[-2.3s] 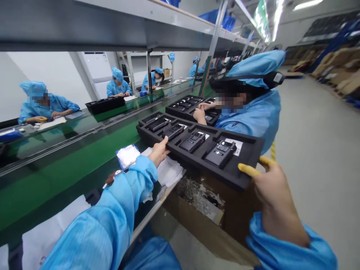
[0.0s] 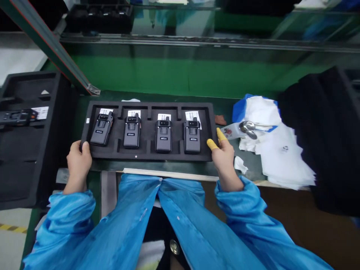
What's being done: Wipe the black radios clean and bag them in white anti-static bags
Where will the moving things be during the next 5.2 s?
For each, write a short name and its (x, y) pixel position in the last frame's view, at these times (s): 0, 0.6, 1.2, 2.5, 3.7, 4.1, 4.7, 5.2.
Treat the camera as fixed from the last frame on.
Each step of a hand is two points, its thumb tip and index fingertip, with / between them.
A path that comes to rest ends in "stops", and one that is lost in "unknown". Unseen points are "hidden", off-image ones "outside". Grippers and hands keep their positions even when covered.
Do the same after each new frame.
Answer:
black radio: (102, 129) (103, 128) (103, 128) (103, 128) (103, 128) (103, 128) (105, 125) (85, 127)
black radio: (163, 136) (166, 132) (166, 126) (177, 139) (170, 118) (168, 113) stops
black radio: (192, 137) (192, 135) (191, 135) (197, 140) (203, 121) (194, 112) stops
left hand: (86, 145)/(83, 142) (174, 143)/(165, 121) (175, 130)/(165, 115) (175, 144)/(173, 123) (177, 120)/(168, 100) (169, 110)/(168, 104) (112, 136)/(98, 119) (98, 135)/(97, 128)

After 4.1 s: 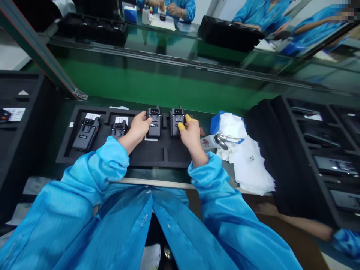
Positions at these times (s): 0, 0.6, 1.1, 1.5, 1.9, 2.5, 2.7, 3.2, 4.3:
black radio: (86, 134) (89, 130) (66, 131) (76, 136) (75, 136) (85, 136) (87, 139) (95, 147) (76, 140)
black radio: (119, 130) (119, 130) (119, 130) (115, 140) (98, 138) (108, 133) (108, 132) (124, 143) (127, 130)
left hand: (154, 119)/(154, 114) (96, 141)/(82, 124) (79, 141)/(79, 133) (87, 149)/(84, 132) (87, 148)/(85, 132) (96, 149)/(91, 133) (99, 151)/(80, 131) (103, 151)/(81, 136) (89, 159)/(74, 123)
right hand: (179, 124)/(180, 115) (117, 149)/(128, 136) (114, 146)/(122, 134) (113, 145)/(122, 132) (100, 149)/(107, 130) (104, 140)/(111, 126) (110, 139)/(112, 128) (124, 150)/(130, 138) (130, 126)/(129, 122)

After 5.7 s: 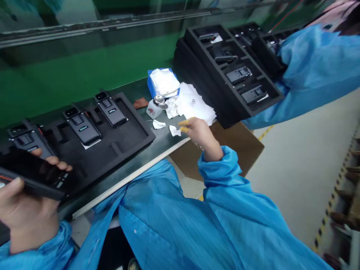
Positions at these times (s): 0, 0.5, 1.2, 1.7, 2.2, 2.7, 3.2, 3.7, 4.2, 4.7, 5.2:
black radio: (35, 174) (65, 163) (69, 161) (68, 160) (70, 160) (69, 161) (70, 161) (67, 162) (78, 166) (88, 168) (88, 170)
small white wiping cloth: (175, 131) (173, 128) (172, 128) (176, 133) (169, 137) (169, 139) (166, 142) (182, 110) (162, 104) (86, 161) (86, 163)
left hand: (26, 171)/(39, 153) (87, 168)/(57, 148) (90, 165)/(62, 146) (90, 163)/(62, 147) (90, 166)/(60, 148) (90, 166)/(59, 149) (91, 166)/(61, 148) (88, 166)/(64, 147) (99, 164)/(80, 147) (104, 169)/(92, 149) (105, 170)/(94, 151)
right hand: (181, 129)/(176, 125) (174, 127)/(170, 124) (176, 127)/(172, 124) (177, 127)/(173, 130) (167, 139)/(168, 137) (175, 135)/(171, 130) (165, 146)/(162, 140) (179, 116)/(174, 112) (170, 106)/(166, 107) (95, 155)/(90, 165) (95, 158)/(75, 173)

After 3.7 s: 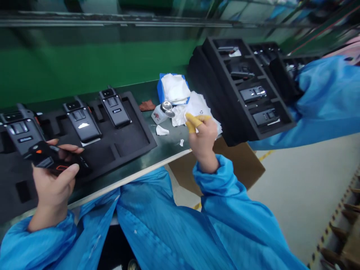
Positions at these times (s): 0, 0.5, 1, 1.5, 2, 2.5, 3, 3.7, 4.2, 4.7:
black radio: (57, 160) (79, 162) (90, 164) (90, 167) (87, 166) (90, 165) (70, 169) outside stops
black radio: (24, 133) (24, 133) (24, 133) (24, 133) (24, 133) (24, 133) (24, 133) (22, 129) (43, 160) (48, 175)
small white wiping cloth: (188, 120) (167, 110) (73, 164) (73, 166) (65, 165) (93, 160) (98, 145) (117, 143) (87, 143) (30, 173)
left hand: (80, 165)/(58, 142) (92, 165)/(74, 145) (97, 171)/(87, 148) (98, 172)/(89, 150) (96, 172)/(88, 150) (95, 172)/(87, 151) (82, 173)/(62, 150) (50, 130)/outside (54, 172)/(38, 141) (63, 178)/(48, 157)
right hand: (184, 125)/(180, 121) (176, 113)/(172, 114) (89, 157)/(82, 166) (88, 160)/(65, 173) (86, 156)/(60, 171) (112, 150)/(94, 162) (117, 144)/(106, 152) (131, 146)/(121, 147) (102, 142)/(87, 145) (64, 163)/(22, 180)

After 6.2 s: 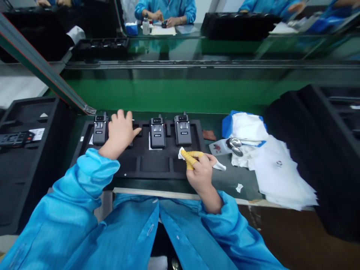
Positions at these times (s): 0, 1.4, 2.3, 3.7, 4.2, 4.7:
black radio: (157, 133) (163, 162) (164, 165) (158, 125) stops
black radio: (182, 130) (182, 130) (182, 130) (189, 130) (187, 145) (187, 157)
small white wiping cloth: (182, 154) (173, 157) (167, 157) (200, 157) (213, 146) (194, 150)
left hand: (141, 128)/(134, 114) (163, 170)/(170, 154) (164, 170)/(172, 156) (193, 135)/(183, 110) (184, 158)/(191, 138) (190, 164)/(197, 148)
right hand: (190, 162)/(180, 156) (188, 162)/(167, 153) (184, 160)/(164, 157) (208, 164)/(197, 156) (221, 154)/(210, 144) (206, 154)/(187, 151)

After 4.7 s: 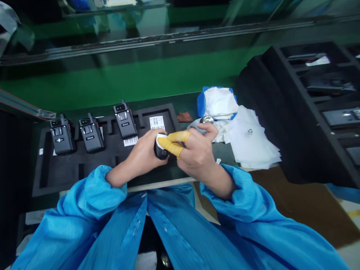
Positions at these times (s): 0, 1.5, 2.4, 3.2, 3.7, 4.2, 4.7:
black radio: (161, 147) (159, 115) (158, 120) stops
small white wiping cloth: (161, 140) (215, 121) (190, 103) (165, 105) (158, 104) (154, 108) (166, 102)
left hand: (164, 154)/(167, 136) (167, 109)/(152, 96) (165, 175)/(162, 158) (175, 163)/(165, 143) stops
right hand: (174, 142)/(155, 143) (226, 131)/(212, 121) (198, 110)/(186, 106) (173, 108)/(169, 116) (166, 106)/(164, 115) (161, 110)/(159, 117) (172, 104)/(169, 112)

